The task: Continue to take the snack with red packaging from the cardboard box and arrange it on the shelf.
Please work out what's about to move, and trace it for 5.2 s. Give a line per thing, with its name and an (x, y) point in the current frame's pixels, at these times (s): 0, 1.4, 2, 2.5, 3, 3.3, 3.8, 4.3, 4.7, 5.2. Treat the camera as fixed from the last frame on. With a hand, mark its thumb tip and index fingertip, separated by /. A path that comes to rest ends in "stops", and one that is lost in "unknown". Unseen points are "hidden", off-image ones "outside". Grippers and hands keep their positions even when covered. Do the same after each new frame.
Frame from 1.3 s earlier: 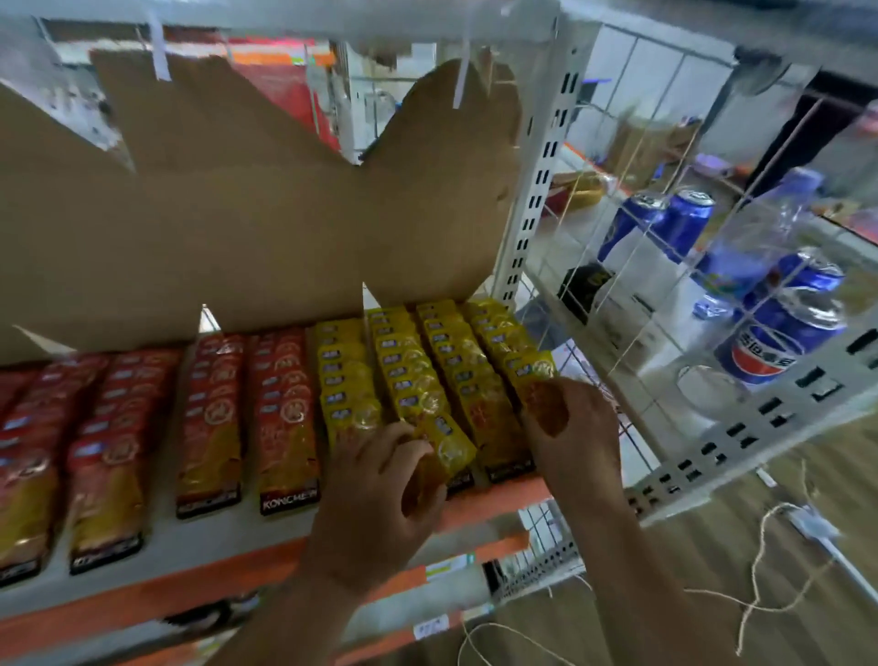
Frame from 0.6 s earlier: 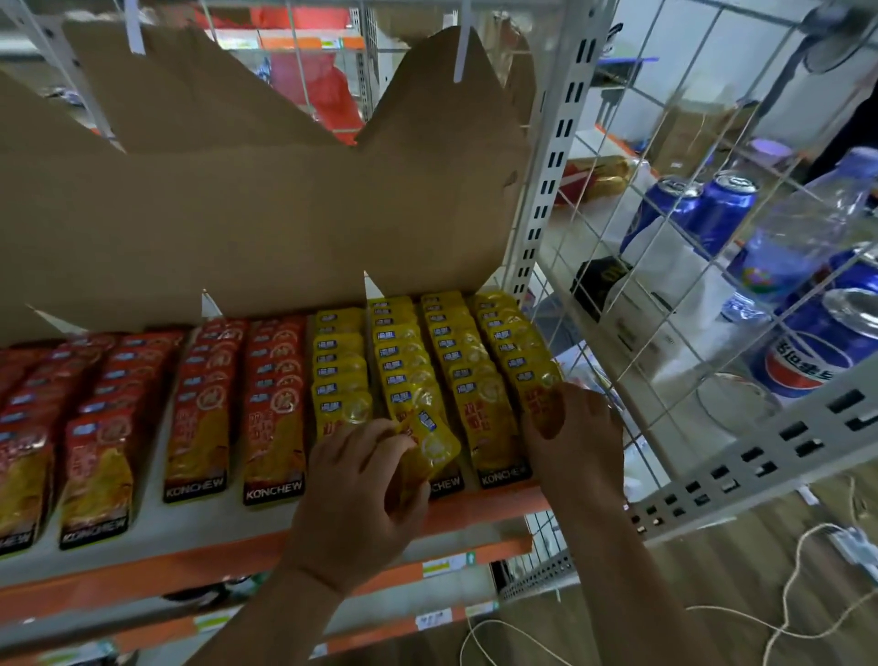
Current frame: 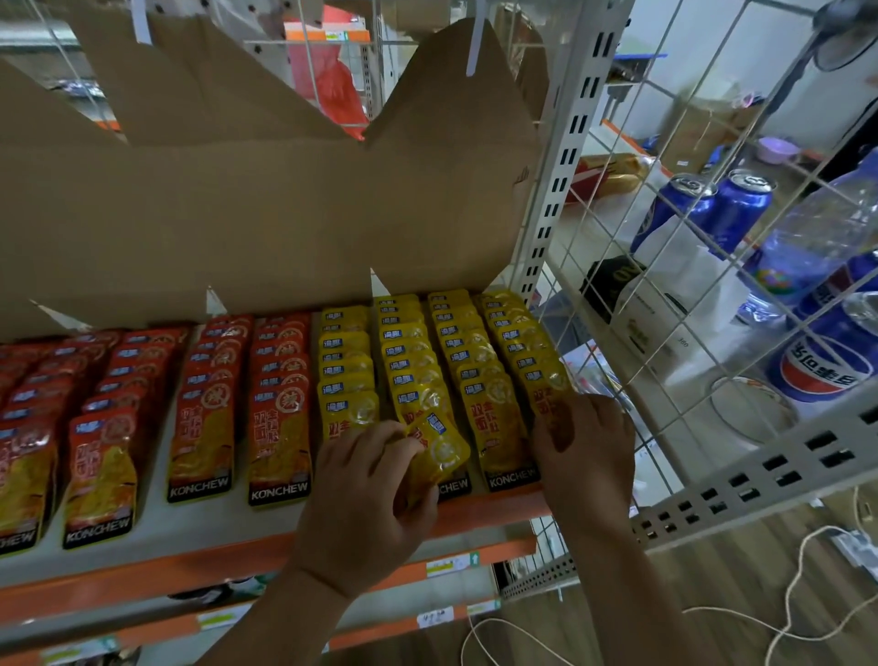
yellow snack packet: (431, 455) (432, 452) (430, 454) (430, 446) (440, 437) (453, 432) (557, 397) (550, 408) (548, 409) (544, 403)
right hand: (543, 421)/(561, 405) (548, 412)/(547, 402) (549, 413)/(543, 394) (508, 452)/(502, 454) (435, 463)/(464, 422) (432, 459)/(483, 402) (530, 417)/(578, 381) (531, 427)/(565, 398) (531, 431)/(565, 387) (542, 428)/(551, 393)

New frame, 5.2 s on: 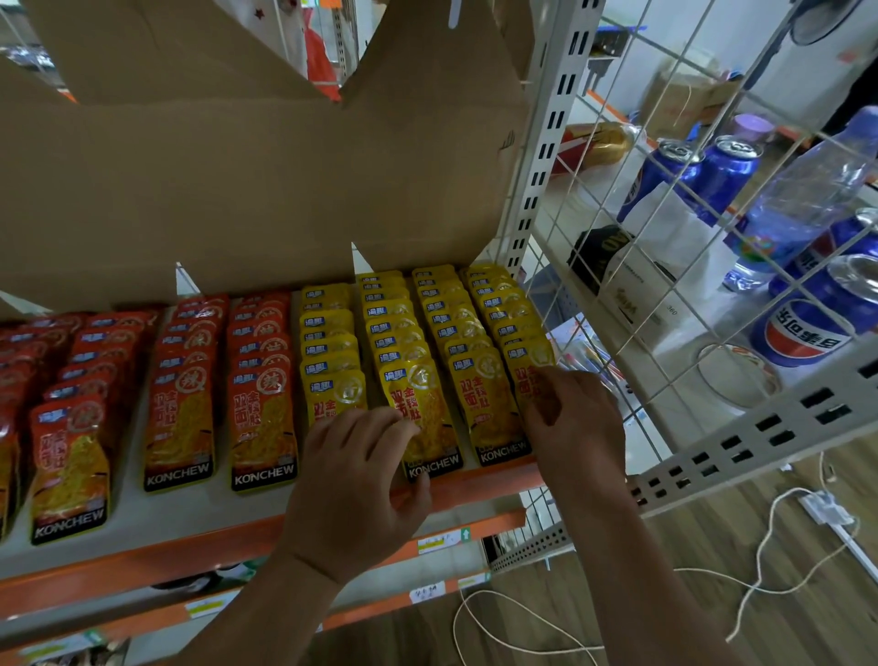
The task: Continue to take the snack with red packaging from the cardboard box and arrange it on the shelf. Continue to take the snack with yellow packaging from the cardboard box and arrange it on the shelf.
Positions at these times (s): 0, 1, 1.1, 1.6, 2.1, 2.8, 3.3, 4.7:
yellow snack packet: (534, 376) (535, 380) (535, 380) (535, 379) (535, 377) (549, 392) (549, 392) hidden
right hand: (532, 401)/(541, 366) (522, 403)/(545, 368) (524, 402)/(544, 368) (525, 399)/(544, 368) (516, 399)/(530, 376) (467, 424)/(482, 394) outside unknown

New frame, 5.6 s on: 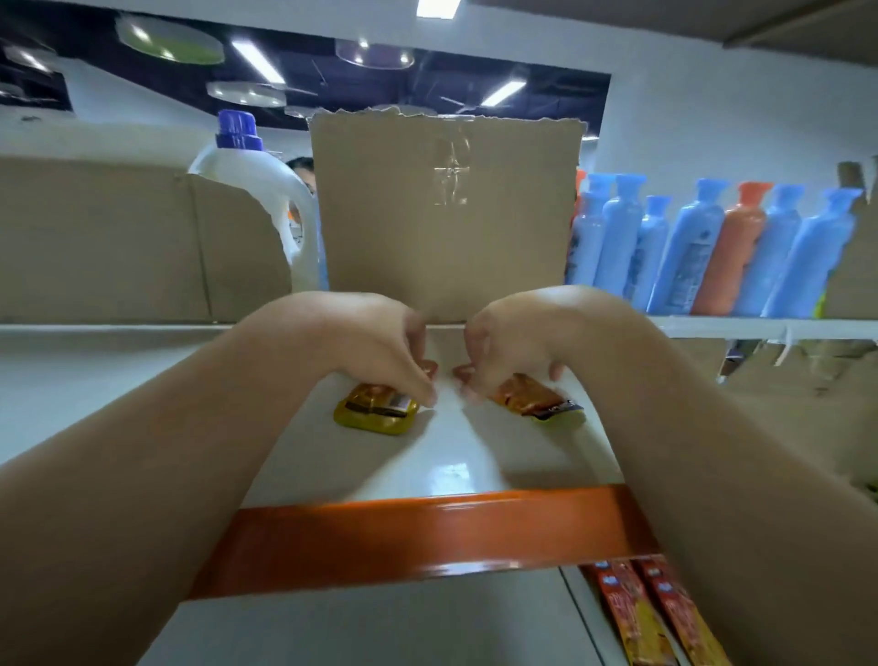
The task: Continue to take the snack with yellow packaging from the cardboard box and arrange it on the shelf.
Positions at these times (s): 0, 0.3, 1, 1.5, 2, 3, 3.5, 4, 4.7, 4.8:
red snack packet: (388, 400) (386, 362) (388, 391) (410, 391) (424, 385) (441, 389) (464, 363) (846, 366) outside outside
red snack packet: (521, 393) (517, 397) (516, 393) (529, 402) (533, 403) (505, 394) (545, 362) outside outside outside
left hand: (437, 402)/(417, 365) (394, 331)/(413, 329) (424, 404)/(421, 371) (436, 403)/(428, 378) (443, 400)/(438, 379) (443, 399)/(451, 383) (456, 383)/(465, 358) (864, 422)/(827, 361) outside outside
right hand: (466, 396)/(487, 370) (485, 412)/(500, 381) (474, 414)/(498, 379) (490, 410)/(508, 394) (494, 401)/(519, 386) (518, 402)/(512, 400) (548, 375)/(557, 372) outside outside outside

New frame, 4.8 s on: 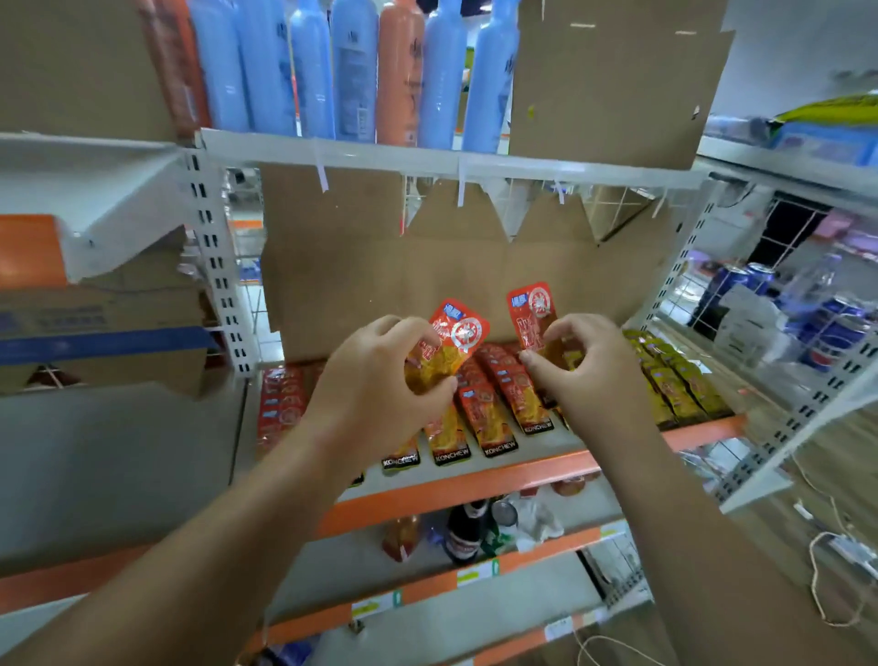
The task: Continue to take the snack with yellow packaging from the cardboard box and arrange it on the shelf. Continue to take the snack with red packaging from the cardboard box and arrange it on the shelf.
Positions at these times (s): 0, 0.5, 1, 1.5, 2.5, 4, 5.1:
red snack packet: (439, 350) (509, 383) (518, 392) (521, 390) (523, 392) (587, 389) (586, 395)
red snack packet: (540, 330) (561, 383) (533, 399) stops
left hand: (455, 379)/(440, 343) (512, 418)/(494, 385) (513, 419)/(485, 402) (515, 421)/(490, 402) (519, 419)/(491, 403) (523, 434)/(505, 419) (520, 431)/(503, 418)
right hand: (523, 357)/(545, 350) (540, 397)/(560, 386) (525, 405)/(532, 390) (520, 411)/(533, 393) (527, 419)/(521, 417) (562, 414)/(584, 397) (562, 412)/(584, 405)

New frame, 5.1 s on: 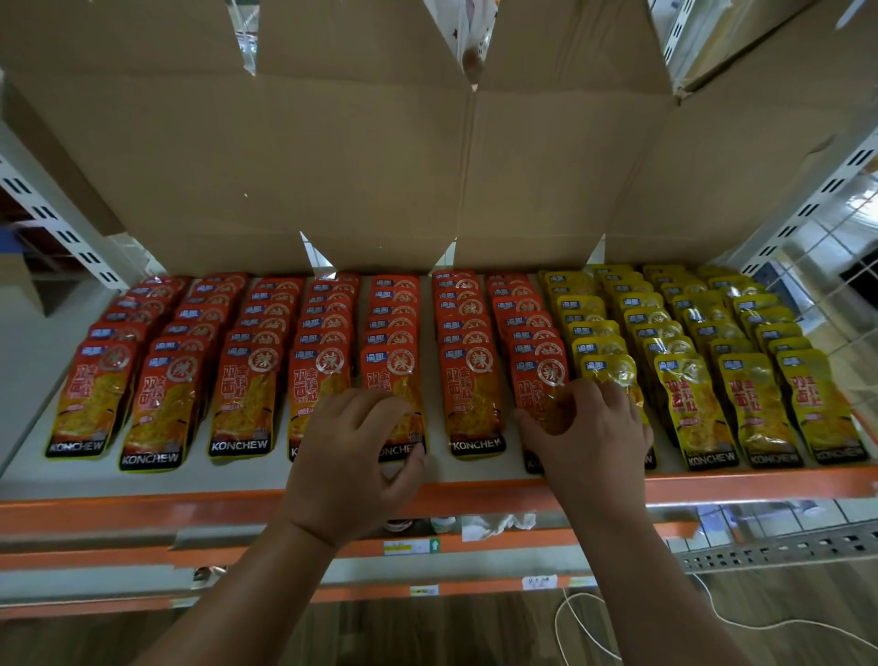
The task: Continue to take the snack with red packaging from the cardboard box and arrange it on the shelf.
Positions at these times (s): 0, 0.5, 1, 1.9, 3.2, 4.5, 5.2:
left hand: (416, 442)/(403, 411) (407, 431)/(398, 404) (279, 412)/(268, 368) (83, 423)/(97, 389) (96, 427)/(108, 392) (172, 449)/(185, 408) (174, 447)/(186, 406)
right hand: (517, 411)/(565, 401) (530, 403)/(557, 389) (375, 360)/(388, 353) (145, 272)/(136, 278) (201, 252)/(204, 266) (207, 292)/(211, 295) (204, 302)/(203, 304)

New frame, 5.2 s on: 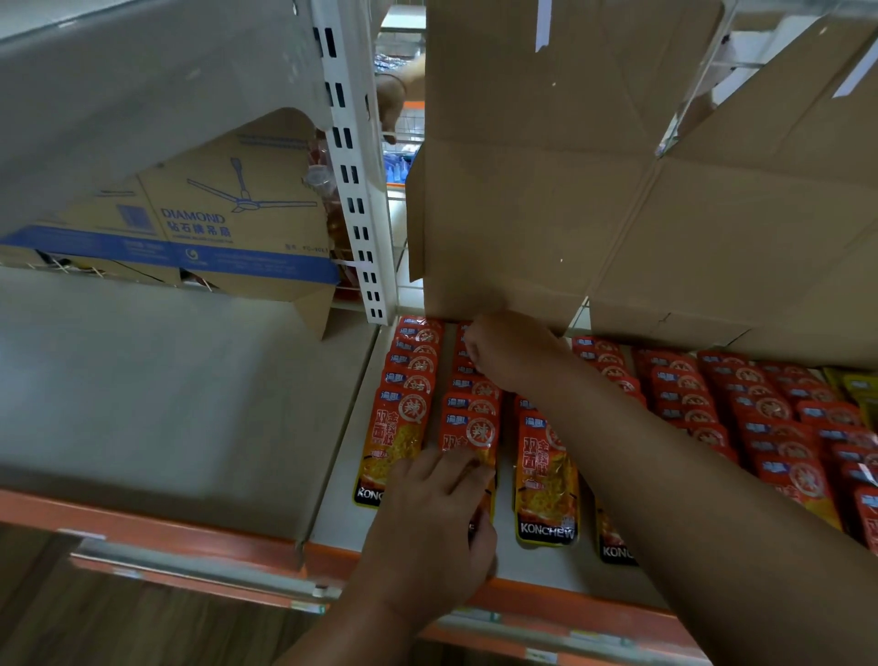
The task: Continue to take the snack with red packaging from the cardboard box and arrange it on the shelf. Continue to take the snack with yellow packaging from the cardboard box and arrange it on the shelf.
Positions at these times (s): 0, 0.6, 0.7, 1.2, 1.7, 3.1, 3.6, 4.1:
left hand: (486, 521)/(488, 474) (487, 520)/(487, 477) (486, 521)/(488, 477) (488, 522)/(490, 477) (487, 519)/(488, 473) (580, 532)/(568, 482) stops
right hand: (478, 356)/(480, 359) (476, 371)/(473, 377) (477, 371)/(474, 377) (481, 367)/(478, 373) (474, 390)/(483, 394) (552, 333)/(546, 332) (550, 341)/(546, 337) (548, 351)/(549, 358)

